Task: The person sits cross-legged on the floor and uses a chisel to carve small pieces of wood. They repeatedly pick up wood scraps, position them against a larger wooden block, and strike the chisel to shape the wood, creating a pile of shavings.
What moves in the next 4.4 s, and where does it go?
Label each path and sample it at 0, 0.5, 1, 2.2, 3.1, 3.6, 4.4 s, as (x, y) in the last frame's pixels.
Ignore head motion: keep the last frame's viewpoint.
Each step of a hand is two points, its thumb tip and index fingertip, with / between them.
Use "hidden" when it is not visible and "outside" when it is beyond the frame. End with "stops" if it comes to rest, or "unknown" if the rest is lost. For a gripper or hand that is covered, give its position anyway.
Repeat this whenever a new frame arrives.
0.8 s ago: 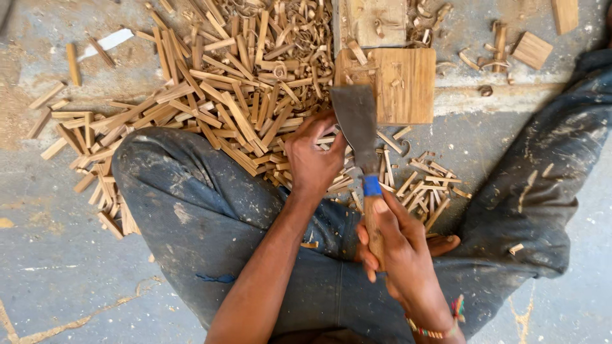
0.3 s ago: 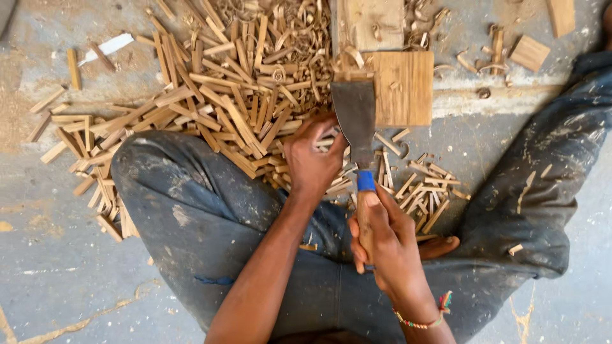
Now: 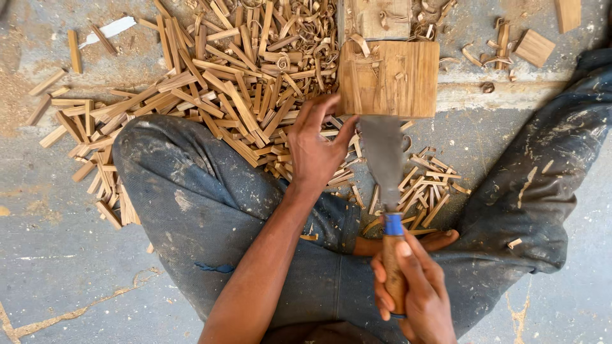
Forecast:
wide chisel with wooden handle and blue collar: (392, 212) (446, 255) (408, 265) (409, 245) (376, 209) (374, 208) (369, 153)
left hand: (351, 117)/(341, 97) (351, 115)/(347, 112) (361, 120)/(358, 108) (360, 123)/(354, 101) (346, 118)/(338, 93) (360, 217)/(364, 183) (362, 174)/(388, 147)
right hand: (405, 243)/(383, 224) (454, 288)/(434, 257) (415, 299)/(402, 267) (402, 292)/(409, 251) (389, 246)/(382, 212) (388, 247)/(382, 216) (381, 185)/(379, 158)

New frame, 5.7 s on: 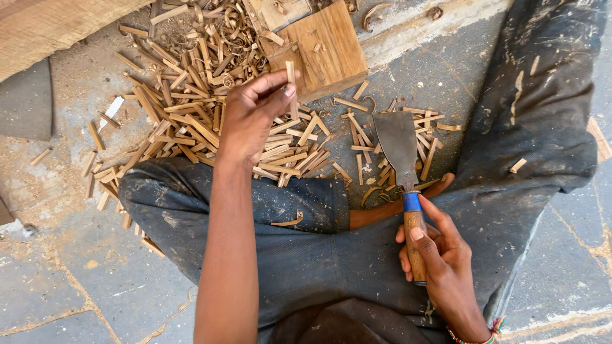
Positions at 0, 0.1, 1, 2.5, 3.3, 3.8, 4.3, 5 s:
wide chisel with wooden handle and blue collar: (409, 193) (410, 192) (401, 191) (356, 138) (356, 175) (300, 142) (334, 124) (501, 161)
small thin wooden strip: (292, 89) (295, 96) (289, 82) (284, 81) (280, 83) (273, 82) (266, 81) (324, 124)
left hand: (294, 92)/(295, 77) (294, 96)/(299, 79) (290, 79)/(283, 70) (282, 96)/(274, 85) (266, 88)/(268, 79) (302, 163)/(291, 121) (277, 116)/(270, 95) (318, 129)/(321, 111)
right hand: (414, 231)/(417, 198) (414, 230)/(416, 197) (405, 229)/(409, 195) (368, 177)/(367, 141) (368, 210)/(366, 179) (312, 167)/(310, 149) (352, 161)/(347, 133) (517, 197)/(491, 175)

